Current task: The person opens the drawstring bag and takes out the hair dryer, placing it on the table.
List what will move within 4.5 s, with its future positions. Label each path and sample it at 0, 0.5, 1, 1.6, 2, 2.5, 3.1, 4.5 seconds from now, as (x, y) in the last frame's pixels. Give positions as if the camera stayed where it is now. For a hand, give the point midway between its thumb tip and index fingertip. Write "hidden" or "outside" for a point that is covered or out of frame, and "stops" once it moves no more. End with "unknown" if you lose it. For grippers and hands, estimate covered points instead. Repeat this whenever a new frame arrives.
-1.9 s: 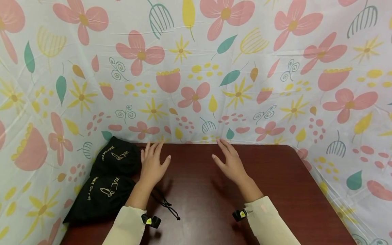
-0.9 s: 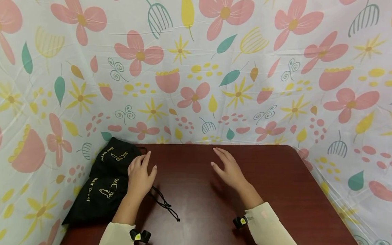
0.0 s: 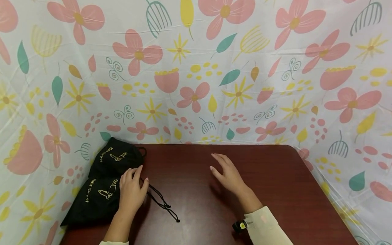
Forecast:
black drawstring bag with gold hair dryer print: (102, 199) (102, 199) (102, 199) (101, 199) (103, 199) (106, 199) (112, 200) (127, 202)
left hand: (151, 173) (143, 176) (135, 181) (137, 183) (138, 183) (142, 185) (149, 188) (163, 195)
right hand: (217, 161) (217, 165) (215, 168) (214, 170) (213, 171) (212, 172) (210, 173) (202, 174)

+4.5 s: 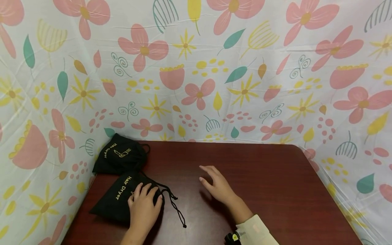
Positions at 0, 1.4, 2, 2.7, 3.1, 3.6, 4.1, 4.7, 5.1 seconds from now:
black drawstring bag with gold hair dryer print: (130, 199) (155, 189) (155, 189) (157, 190) (158, 189) (162, 186) (166, 184) (172, 181) (175, 178)
left hand: (166, 192) (184, 187) (169, 186) (168, 189) (170, 187) (173, 185) (177, 183) (182, 179) (185, 177)
right hand: (205, 173) (199, 178) (190, 185) (181, 193) (182, 193) (185, 191) (189, 190) (191, 190) (193, 189)

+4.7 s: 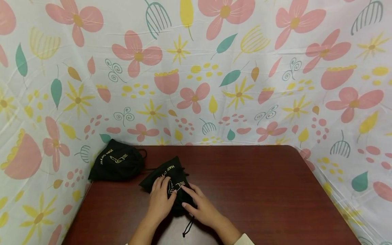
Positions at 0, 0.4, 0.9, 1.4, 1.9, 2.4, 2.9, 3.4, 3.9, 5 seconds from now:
black drawstring bag with gold hair dryer print: (169, 185) (172, 183) (177, 179) (181, 177) (186, 173) (188, 170) (190, 168) stops
left hand: (179, 183) (183, 181) (187, 178) (192, 175) (196, 171) (198, 167) (200, 165) (200, 163) (198, 161) (195, 182)
right hand: (189, 194) (191, 193) (195, 190) (198, 187) (201, 184) (202, 181) (203, 179) (204, 177) (209, 176) (207, 184)

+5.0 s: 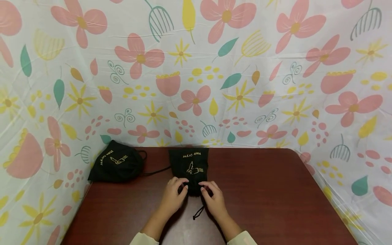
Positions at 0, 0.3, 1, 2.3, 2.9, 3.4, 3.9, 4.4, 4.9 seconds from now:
black drawstring bag with gold hair dryer print: (190, 169) (189, 169) (193, 166) (194, 163) stops

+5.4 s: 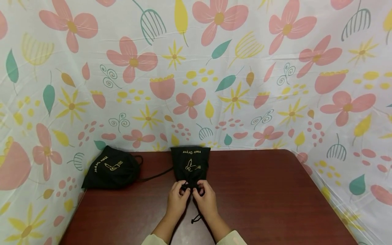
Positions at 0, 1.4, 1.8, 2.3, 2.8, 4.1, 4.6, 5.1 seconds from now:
left hand: (196, 186) (193, 184) (192, 184) (191, 184) (189, 183) (184, 182) stops
right hand: (202, 187) (204, 185) (205, 185) (207, 185) (208, 185) (210, 183) unknown

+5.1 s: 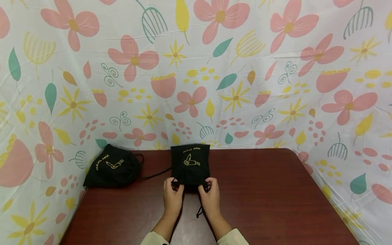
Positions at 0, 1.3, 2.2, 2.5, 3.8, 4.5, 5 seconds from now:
left hand: (186, 182) (182, 179) (180, 179) (181, 179) (179, 179) stops
right hand: (210, 183) (212, 183) (213, 182) (215, 181) (218, 179) stops

